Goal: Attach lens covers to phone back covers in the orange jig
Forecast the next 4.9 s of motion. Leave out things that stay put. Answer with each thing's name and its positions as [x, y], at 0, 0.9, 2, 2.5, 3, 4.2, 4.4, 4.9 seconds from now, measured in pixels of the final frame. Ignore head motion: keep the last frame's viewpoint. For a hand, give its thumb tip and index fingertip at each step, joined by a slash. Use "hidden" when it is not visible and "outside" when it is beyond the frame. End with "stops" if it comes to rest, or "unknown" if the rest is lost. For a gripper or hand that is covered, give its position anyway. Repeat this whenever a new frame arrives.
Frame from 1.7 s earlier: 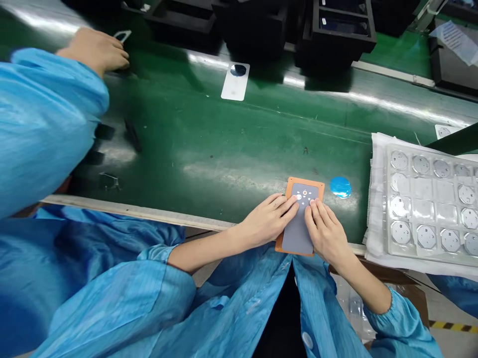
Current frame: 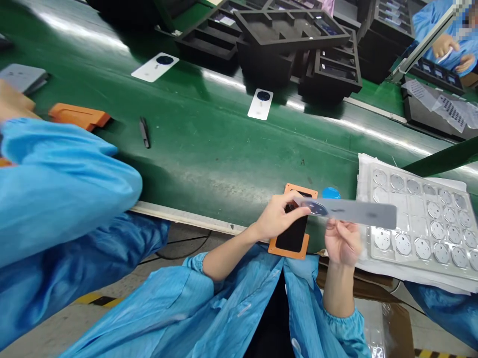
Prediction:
white phone back cover: [345, 211] [352, 228] [365, 142] stops
white phone back cover: [261, 104] [261, 104] hidden hidden [290, 183] [267, 148] [268, 150] [272, 153]
round silver lens cover: hidden hidden hidden [440, 222] [438, 206] [297, 203] stops
round blue protective film: hidden hidden hidden hidden [287, 191] [285, 165] [287, 166] [289, 168]
left hand: [312, 211]/[309, 209] [322, 227]/[324, 227] unknown
right hand: [339, 223]/[348, 211] [318, 224]/[320, 221] [309, 207]/[306, 200] [434, 223]/[434, 216] [433, 206]/[441, 201] [299, 198]/[302, 197] [300, 197]/[303, 197] [300, 202]/[299, 200]

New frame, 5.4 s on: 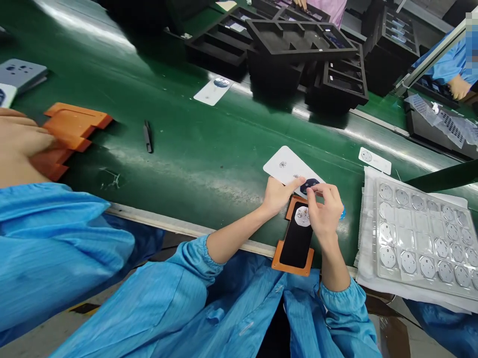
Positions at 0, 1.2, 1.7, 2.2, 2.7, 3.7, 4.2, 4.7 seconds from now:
white phone back cover: [294, 173] [298, 167] [305, 176] [292, 164] [306, 237] [300, 237] [301, 237] [344, 239]
round blue protective film: [309, 186] [314, 172] [321, 180] [336, 209] stops
left hand: [307, 179]/[302, 175] [296, 170]/[301, 171] [301, 177]/[306, 177] [294, 168]/[296, 165] [297, 235]/[310, 229] [287, 234]/[299, 225] [285, 240]/[302, 224] [335, 247]/[338, 245]
right hand: [312, 189]/[309, 192] [334, 189]/[331, 191] [332, 189]/[329, 190] [349, 216]/[348, 224] [319, 237]/[309, 226] [314, 243]/[305, 223] [316, 248]/[304, 231] [344, 239]/[345, 235]

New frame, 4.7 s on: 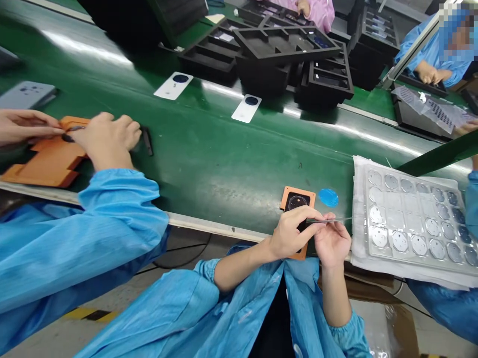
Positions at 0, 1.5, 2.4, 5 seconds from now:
white phone back cover: [332, 220] [340, 222] [303, 192] [366, 137]
white phone back cover: [246, 108] [246, 108] [246, 108] [303, 205]
left hand: [322, 225]/[325, 223] [319, 223]/[321, 226] [314, 219]/[311, 213] [287, 197]/[293, 189]
right hand: [334, 222]/[335, 219] [340, 226]/[342, 223] [316, 219]/[322, 214] [444, 183]/[453, 181]

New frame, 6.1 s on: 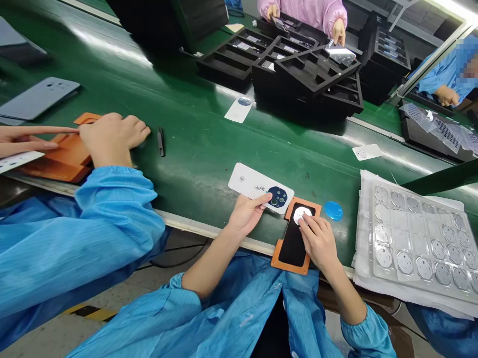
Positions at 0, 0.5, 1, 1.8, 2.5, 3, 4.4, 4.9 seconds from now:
white phone back cover: [261, 188] [283, 200] [302, 212] [309, 218] [296, 195] [289, 194] [303, 231] [302, 232]
round blue protective film: [277, 197] [297, 213] hidden hidden [320, 205] [335, 210] stops
left hand: [272, 194]/[265, 181] [295, 201]/[290, 199] [301, 214]/[309, 208] [306, 224]/[316, 209] [291, 199]/[297, 194] [286, 206]/[293, 198] [286, 232]/[298, 224] [285, 237]/[298, 230]
right hand: [304, 228]/[297, 221] [311, 224]/[307, 219] [314, 214]/[309, 215] [314, 213]/[310, 213] [331, 212]/[328, 213] [343, 221]/[345, 221] [312, 240]/[304, 219] [312, 248]/[303, 226]

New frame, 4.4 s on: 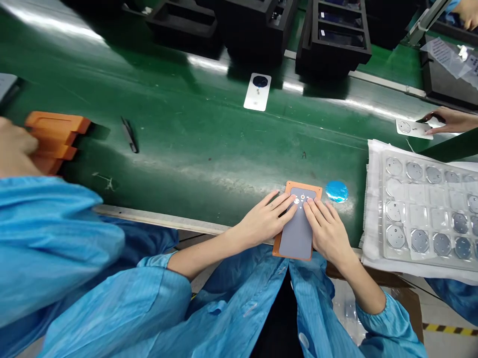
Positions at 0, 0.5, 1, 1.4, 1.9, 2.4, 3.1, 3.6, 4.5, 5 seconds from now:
white phone back cover: [299, 223] [299, 226] [299, 226] [308, 234] [351, 235] [344, 206] [321, 193] [318, 181] [389, 125] [389, 125]
round silver lens cover: hidden hidden hidden hidden hidden [310, 208] [309, 201] [304, 192] [377, 120] [377, 120]
round silver lens cover: [396, 237] [396, 237] [396, 237] [396, 237] [396, 237] [396, 237] [396, 237] [396, 237] [410, 243] [418, 246]
left hand: [284, 220]/[298, 210] [284, 225]/[298, 216] [285, 228]/[299, 217] [290, 229]/[301, 204] [326, 246]/[331, 244] [309, 202]/[311, 211] [309, 198]/[305, 222] [303, 196]/[293, 217] unknown
right hand: [314, 225]/[303, 205] [315, 234]/[303, 213] [313, 240]/[304, 216] [320, 237]/[310, 223] [340, 233]/[341, 229] [335, 227]/[332, 212] [325, 202]/[320, 215] [311, 198]/[308, 201] [361, 235]/[356, 223] [406, 244]/[410, 231]

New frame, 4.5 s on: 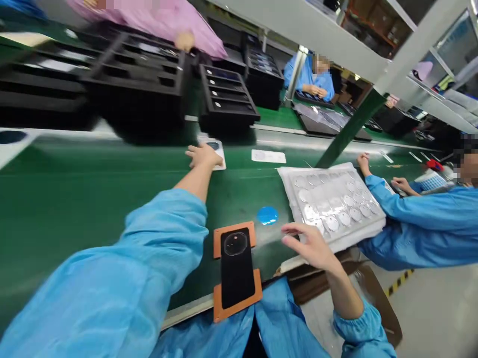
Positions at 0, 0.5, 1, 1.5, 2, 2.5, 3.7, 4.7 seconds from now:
white phone back cover: hidden hidden [228, 145] [165, 171] [185, 230] [191, 239] [226, 243] [185, 223]
round silver lens cover: [328, 229] [334, 228] [335, 224] [236, 242] hidden hidden [217, 245] [217, 245]
round blue protective film: hidden hidden hidden [196, 170] [210, 232] [234, 242] hidden [270, 214]
right hand: [285, 240]/[281, 233] [328, 231]/[327, 220] [336, 224]/[337, 221] [243, 246]/[233, 244] [236, 254]/[232, 245] [264, 239]/[258, 239] [248, 233]/[245, 232] [282, 217]/[283, 222]

